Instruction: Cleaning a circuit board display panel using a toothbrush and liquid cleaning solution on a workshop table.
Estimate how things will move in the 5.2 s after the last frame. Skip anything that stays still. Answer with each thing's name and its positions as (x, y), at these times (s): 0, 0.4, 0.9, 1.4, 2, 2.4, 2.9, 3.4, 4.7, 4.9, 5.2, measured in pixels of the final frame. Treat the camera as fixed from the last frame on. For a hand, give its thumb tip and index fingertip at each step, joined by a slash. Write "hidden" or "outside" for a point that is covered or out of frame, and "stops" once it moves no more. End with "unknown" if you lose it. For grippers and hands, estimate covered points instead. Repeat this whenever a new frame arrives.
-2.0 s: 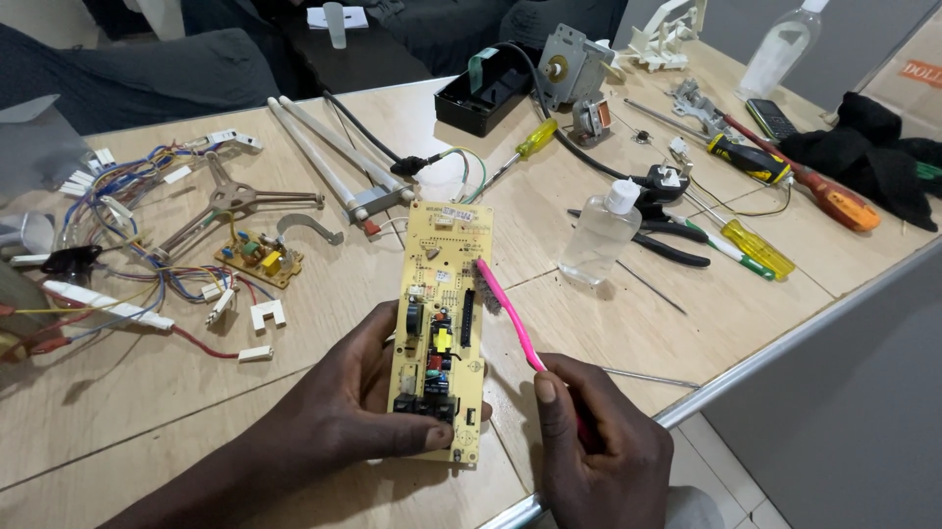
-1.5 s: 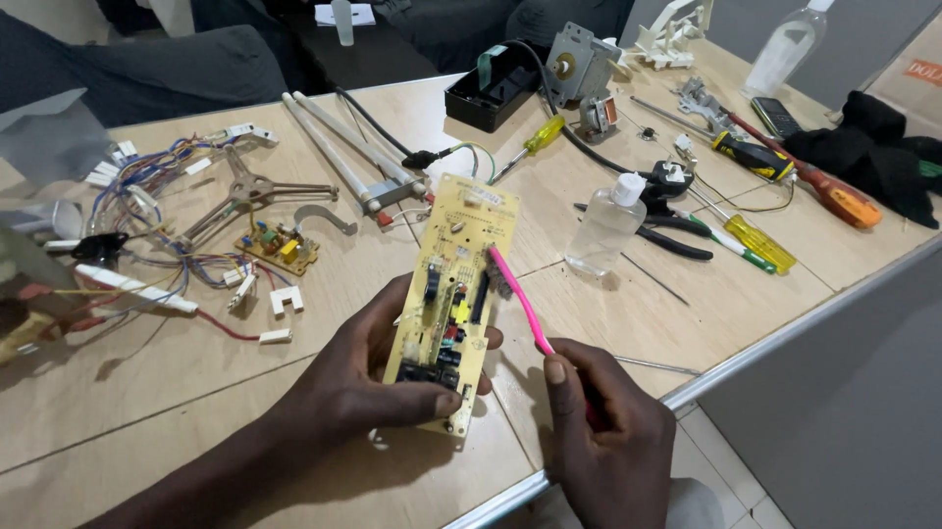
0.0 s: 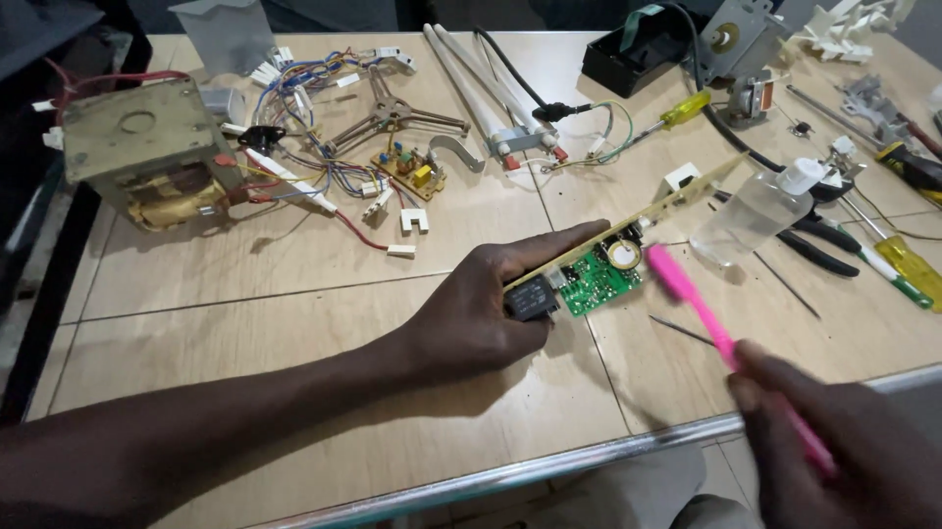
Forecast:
circuit board with digital display: (618, 242) (608, 286) (607, 266) (611, 271) (605, 258) (613, 267) (610, 250) (602, 238) stops
pink toothbrush: (729, 350) (656, 370) (618, 388) (622, 395) (692, 374) (672, 356) (637, 345) (630, 326) stops
left hand: (530, 328)/(613, 230) (530, 341)/(611, 253) (535, 335)/(614, 251) (541, 334)/(616, 248) (550, 327)/(613, 248) (551, 329)/(620, 253) (593, 293)/(608, 237) (566, 248)/(564, 262) (586, 261)/(593, 245) stops
right hand: (733, 393)/(726, 347) (667, 389)/(657, 360) (659, 398)/(657, 350) (649, 416)/(658, 366) (700, 401)/(690, 373) (686, 382)/(678, 355) (656, 367)/(645, 348) (650, 349)/(640, 324) (642, 350)/(631, 326) stops

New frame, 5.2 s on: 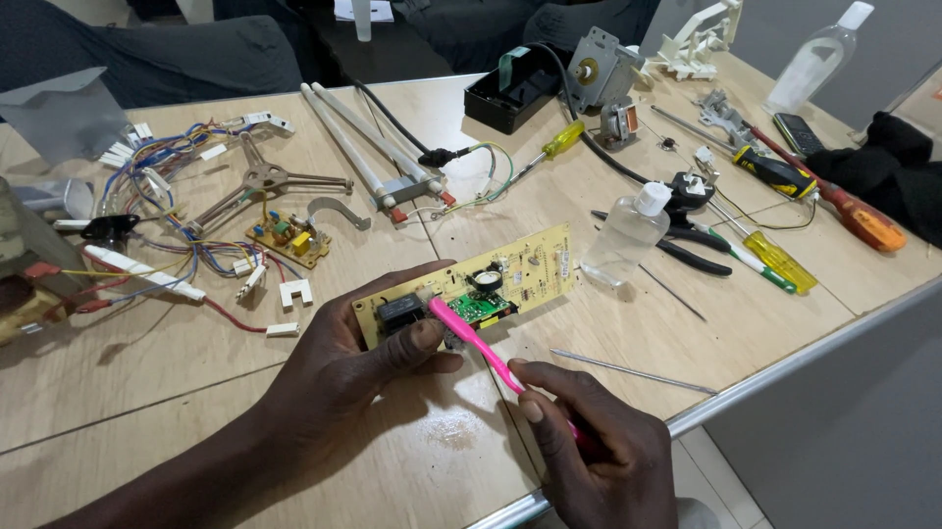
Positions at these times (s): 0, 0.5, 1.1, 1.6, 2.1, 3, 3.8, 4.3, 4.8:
circuit board with digital display: (468, 294) (472, 294) (468, 321) (466, 336) (474, 333) (482, 326) (497, 329) (481, 311) (542, 387)
pink toothbrush: (512, 381) (515, 386) (659, 361) (543, 320) (582, 328) (672, 344) (579, 350) (719, 319) (643, 357)
left hand: (445, 325)/(463, 297) (451, 348)/(461, 289) (455, 391)/(474, 291) (439, 403)/(470, 296) (453, 408)/(484, 304) (455, 400)/(483, 300) (473, 400)/(501, 308) (459, 393)/(473, 293) (501, 524)/(527, 408)
right hand: (529, 399)/(518, 374) (537, 409)/(522, 379) (673, 357)/(671, 339) (562, 322)/(573, 310) (589, 329)/(600, 319) (688, 340)/(697, 342) (590, 352)/(599, 342) (747, 330)/(737, 333) (598, 346)/(583, 404)

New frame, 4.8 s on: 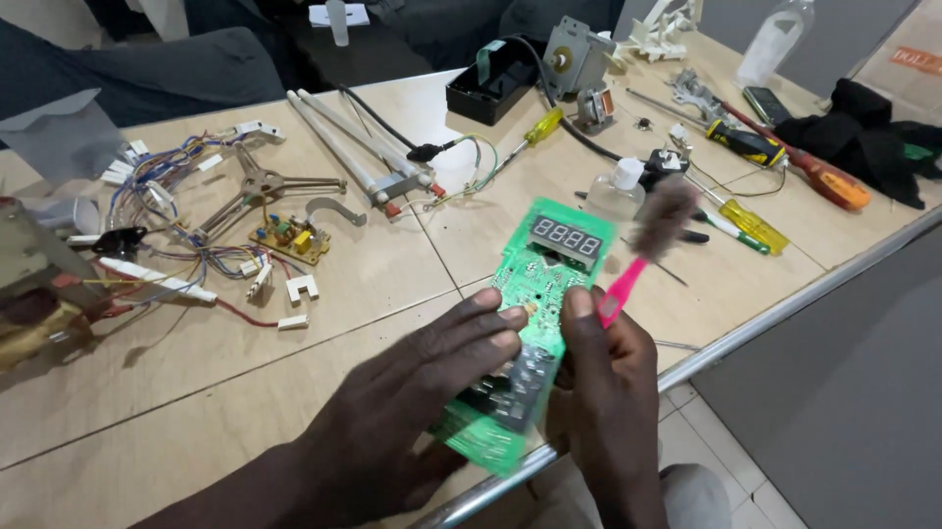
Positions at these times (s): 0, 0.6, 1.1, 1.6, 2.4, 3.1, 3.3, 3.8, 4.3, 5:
circuit board with digital display: (525, 332) (472, 303) (465, 291) (461, 296) (447, 283) (454, 278) (439, 268) (437, 276) (420, 272) (433, 287)
pink toothbrush: (614, 301) (538, 286) (652, 260) (484, 368) (490, 349) (485, 343) (461, 363) (565, 290) (551, 289) (553, 323)
small clear bottle with white cap: (614, 200) (614, 200) (614, 200) (614, 200) (614, 200) (614, 200) (614, 200) (614, 200) (614, 200) (569, 211)
left hand: (496, 443)/(511, 343) (437, 306)/(485, 294) (405, 272)/(471, 278) (408, 274)/(461, 287) (386, 265)/(460, 276) (379, 259)/(448, 273) (373, 257)/(445, 267) (376, 258)/(420, 282) (368, 256)/(441, 274) (384, 256)/(469, 275)
right hand: (574, 296)/(565, 350) (521, 292)/(523, 274) (660, 271)/(653, 272) (531, 347)/(529, 342) (530, 355)/(522, 365) (540, 334)/(538, 353) (503, 352)/(510, 370) (581, 313)/(578, 331) (580, 302)/(578, 300) (549, 231)/(555, 190)

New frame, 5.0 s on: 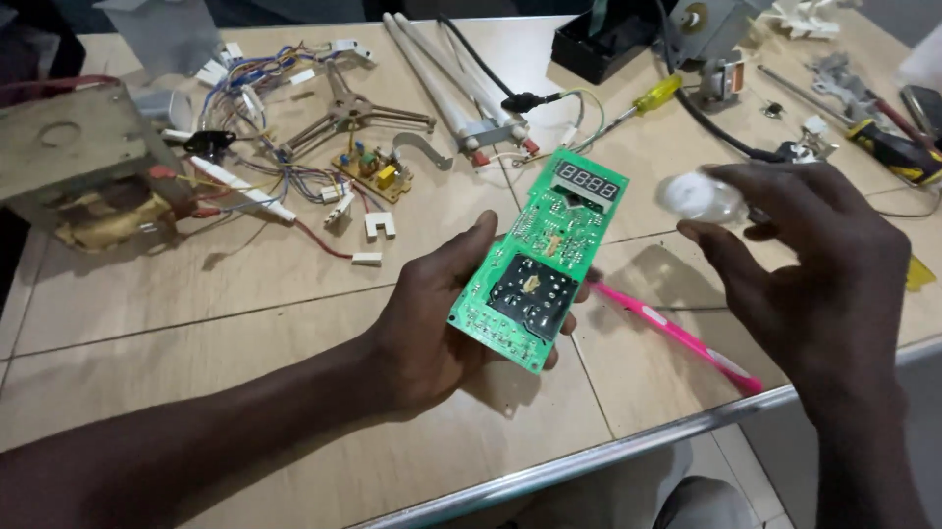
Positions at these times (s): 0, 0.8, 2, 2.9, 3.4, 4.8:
pink toothbrush: (673, 329) (673, 329) (673, 329) (673, 329) (673, 329) (695, 273)
small clear bottle with white cap: (714, 201) (622, 235) (640, 248) (640, 249) (763, 166) (676, 168)
left hand: (496, 214)/(581, 252) (486, 204)/(579, 248) (484, 212)/(577, 249) (486, 211)/(578, 257) (480, 206)/(572, 248) (479, 199)/(564, 254)
right hand: (685, 220)/(708, 173) (651, 247)/(623, 195) (634, 271)/(637, 214) (637, 274)/(641, 215) (727, 195)/(776, 175) (704, 294)/(701, 296)

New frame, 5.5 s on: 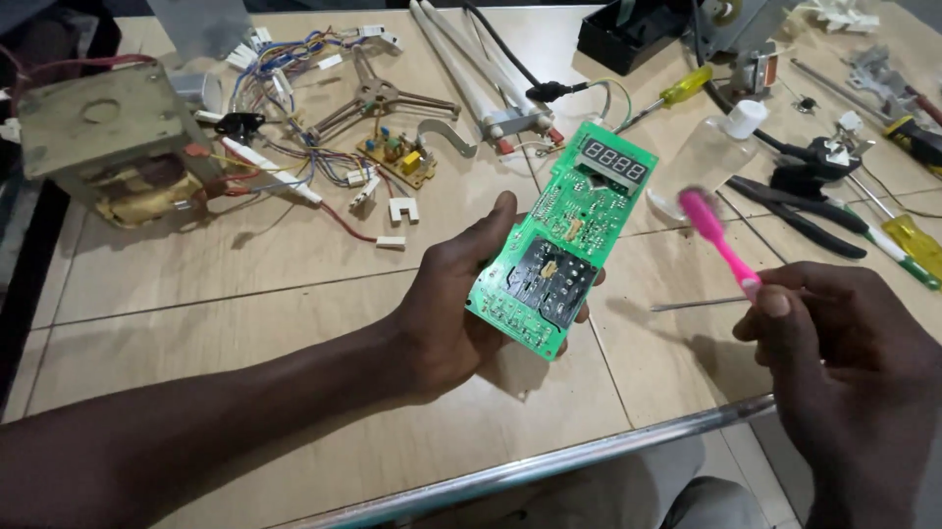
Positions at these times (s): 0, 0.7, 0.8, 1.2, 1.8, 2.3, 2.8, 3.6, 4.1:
pink toothbrush: (751, 282) (622, 304) (596, 343) (589, 338) (591, 331) (598, 346) (586, 354) (594, 393) (659, 387)
left hand: (511, 194)/(586, 239) (513, 202)/(579, 243) (514, 204)/(582, 241) (511, 196)/(589, 235) (503, 195)/(581, 242) (507, 188)/(604, 243) (509, 191)/(596, 235) (525, 219)/(546, 256) (522, 216)/(545, 260)
right hand: (765, 282)/(759, 287) (631, 342)/(620, 318) (629, 371)/(608, 348) (607, 365)/(584, 344) (592, 366)/(584, 334) (600, 375)/(586, 353) (588, 386)/(573, 356) (639, 428)/(603, 397) (674, 408)/(647, 384)

